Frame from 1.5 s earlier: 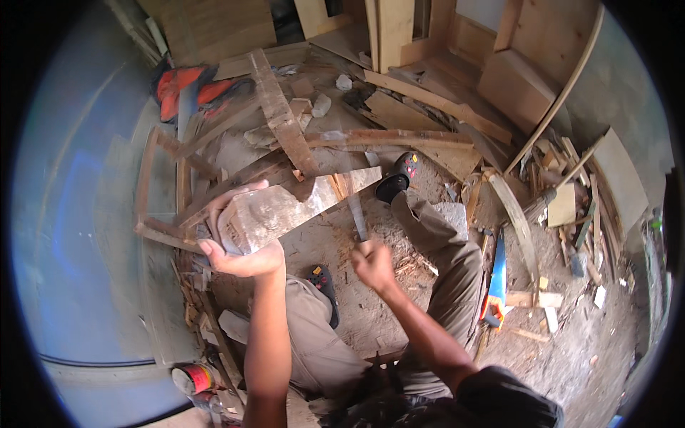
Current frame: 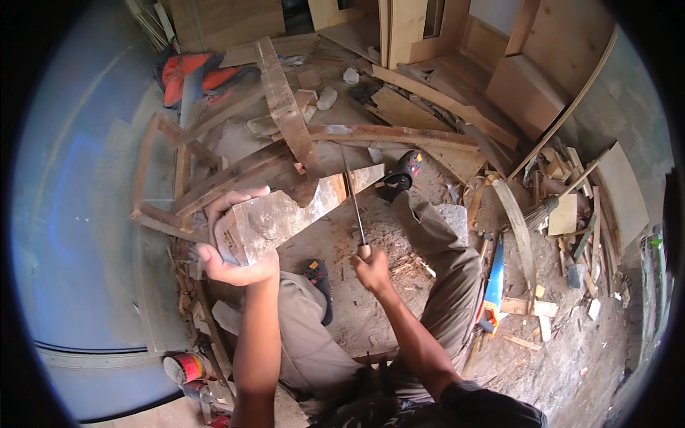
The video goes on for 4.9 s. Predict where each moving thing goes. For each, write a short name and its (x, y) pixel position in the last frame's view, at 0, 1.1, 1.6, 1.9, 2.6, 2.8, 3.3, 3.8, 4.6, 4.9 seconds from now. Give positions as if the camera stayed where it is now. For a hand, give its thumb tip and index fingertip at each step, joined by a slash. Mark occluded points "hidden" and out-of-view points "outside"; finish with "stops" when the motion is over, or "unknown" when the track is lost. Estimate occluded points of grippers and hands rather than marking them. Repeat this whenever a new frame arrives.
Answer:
long curved notched wooden piece: (312, 201) (317, 206) (319, 201) (323, 198) (327, 194) (338, 192) (332, 194) (339, 199) stops
machete with wooden handle: (354, 203) (360, 169) (372, 155) (354, 200) (413, 150) (354, 206) (351, 206) (348, 208) (381, 208) (360, 166)
left hand: (199, 247)/(245, 195) (204, 264)/(245, 211) (214, 260)/(250, 202) (211, 260)/(245, 206) (210, 257)/(242, 207) (219, 256)/(248, 203) (215, 257)/(243, 202) (220, 267)/(249, 212) (222, 262)/(249, 206) (218, 269)/(245, 212)
right hand: (358, 255)/(361, 255) (364, 253)/(367, 251) (366, 247)/(369, 247) (364, 258)/(367, 257) (374, 246)/(379, 244) (363, 258)/(366, 255) (361, 261)/(363, 260) (363, 263)/(366, 260) (364, 253)/(370, 250) (360, 254)/(365, 251)

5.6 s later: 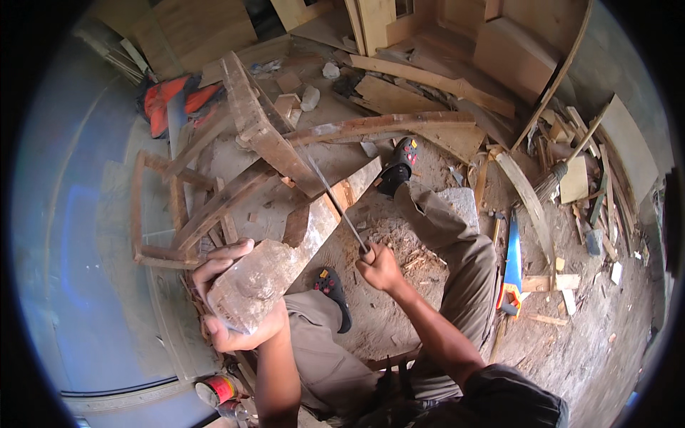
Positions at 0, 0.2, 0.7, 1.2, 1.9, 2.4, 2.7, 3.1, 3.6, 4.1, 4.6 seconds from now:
long curved notched wooden piece: (321, 216) (311, 223) (313, 220) (304, 217) (299, 221) (298, 240) (297, 241) (300, 242) (306, 240) stops
machete with wooden handle: (339, 209) (333, 180) (343, 168) (318, 175) (272, 221) (315, 241) (300, 232) (287, 245) (272, 257) (288, 244) (322, 240)
left hand: (204, 322)/(218, 257) (204, 320)/(217, 258) (202, 319)/(214, 259) (186, 310)/(197, 257) (183, 314)/(185, 267) (199, 339)/(196, 297) (201, 341)/(194, 300) (202, 337)/(197, 295) (211, 341)/(206, 301) (212, 341)/(205, 302) (215, 346)/(206, 302)
right hand: (359, 261)/(366, 259) (361, 263)/(366, 259) (356, 256)/(362, 250) (352, 260)/(359, 254) (344, 272)/(348, 262) (353, 281)/(351, 272) (352, 278)/(354, 271) (350, 274)/(352, 269) (349, 280)/(347, 270) (348, 278)/(347, 269) (355, 271)/(358, 265)

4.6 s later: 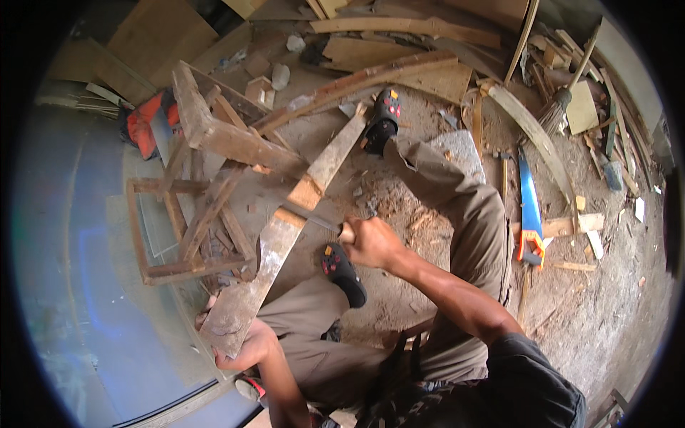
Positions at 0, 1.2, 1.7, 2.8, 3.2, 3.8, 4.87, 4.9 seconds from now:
long curved notched wooden piece: (288, 219) (294, 215) (290, 216) (296, 212) (277, 214) (247, 273) (118, 91) (116, 86)
machete with wooden handle: (310, 216) (320, 220) (277, 238) (342, 210) (389, 166) (369, 201) (392, 225) (392, 225)
left hand: (215, 346)/(200, 306) (213, 345)/(200, 305) (211, 338)/(200, 300) (216, 343)/(205, 300) (193, 312)/(194, 281) (207, 350)/(168, 318) (165, 217)/(156, 199) (164, 200)/(154, 186)
right hand: (352, 244)/(355, 237) (351, 244)/(354, 235) (351, 249)/(348, 237) (364, 232)/(366, 224) (383, 226)/(387, 223) (375, 202)/(372, 218) (88, 50)/(119, 5) (82, 55)/(111, 7)

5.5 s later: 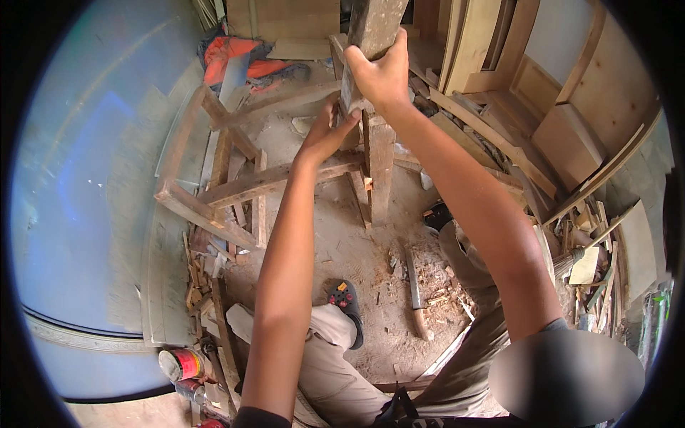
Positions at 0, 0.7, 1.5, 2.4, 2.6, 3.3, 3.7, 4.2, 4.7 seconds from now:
long curved notched wooden piece: (375, 27) (380, 29) (394, 32) (387, 30) (389, 29) (386, 36) (386, 26) (384, 32) (394, 13)
left hand: (358, 103)/(343, 93) (361, 102)/(346, 97) (368, 114)/(348, 103) (389, 149)/(345, 106) (388, 147)/(344, 106) (386, 148)/(343, 108) (385, 149)/(344, 109) (383, 146)/(343, 109) (382, 150)/(339, 102)
right hand: (350, 51)/(379, 31) (384, 69)/(396, 52) (369, 91)/(373, 72) (365, 89)/(369, 77) (365, 86)/(370, 75) (382, 109)/(398, 85) (371, 126)/(382, 127) (374, 126)/(376, 130) (353, 93)/(397, 64)

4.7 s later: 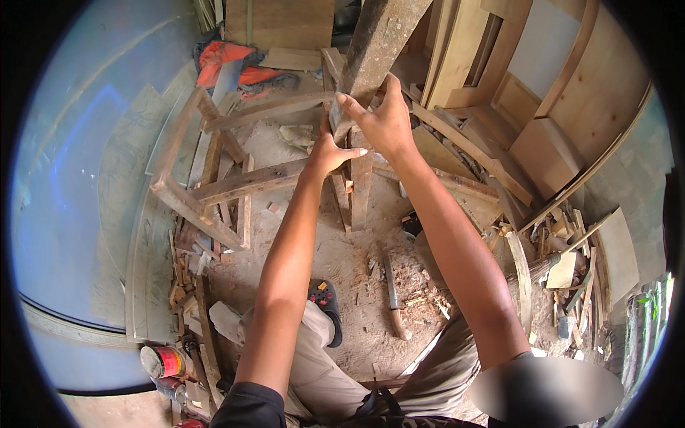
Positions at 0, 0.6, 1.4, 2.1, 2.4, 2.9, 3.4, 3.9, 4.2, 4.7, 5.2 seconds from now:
long curved notched wooden piece: (382, 32) (397, 27) (448, 168) (369, 193) (356, 198) (342, 218) (352, 226) (348, 228) (347, 229) (376, 231) (389, 229)
claw hammer: hidden hidden hidden hidden hidden hidden hidden hidden hidden (519, 301) (494, 292)
left hand: (364, 155)/(327, 110) (355, 131)/(337, 103) (354, 174)/(342, 141) (330, 228)/(329, 196) (318, 247)/(313, 224) (319, 268)/(313, 260) (350, 259)/(352, 247) (347, 252)/(347, 246) (316, 241)/(316, 241) (359, 222)/(356, 217) (317, 273)/(314, 263)
right hand: (341, 101)/(380, 77) (339, 108)/(367, 86) (431, 174)/(437, 165) (435, 236)/(422, 233) (421, 243)/(406, 240) (414, 248)/(402, 248) (418, 249)/(405, 251) (417, 251)/(404, 253) (413, 251)/(397, 252) (478, 263)/(461, 258) (466, 311)/(473, 314)

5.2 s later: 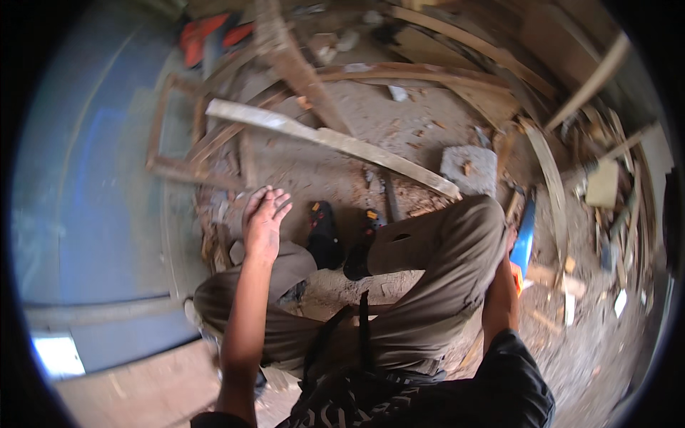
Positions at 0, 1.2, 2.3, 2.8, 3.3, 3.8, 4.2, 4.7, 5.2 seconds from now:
long curved notched wooden piece: (332, 140) (309, 145) (296, 114) (301, 104) (285, 81) (287, 78) (284, 73) (294, 75) (285, 72)
claw hammer: (513, 207) (397, 192) (289, 153) (359, 23) (338, 25) (327, 22) (316, 48) (315, 44) (306, 44)
left hand: (260, 198)/(261, 191) (280, 135)/(290, 152) (306, 131)/(318, 145) (287, 94)/(297, 130) (278, 86)/(261, 105) (277, 85)/(262, 103) (274, 82)/(268, 94) (277, 84)/(279, 95) (274, 75)/(277, 85)
right hand: (483, 228)/(492, 232) (408, 190)/(395, 161) (283, 128)/(312, 97) (268, 13)/(317, 34) outside/(279, 21) (260, 1)/(284, 30) (276, 36)/(302, 62) (277, 36)/(298, 61) (273, 35)/(287, 57)

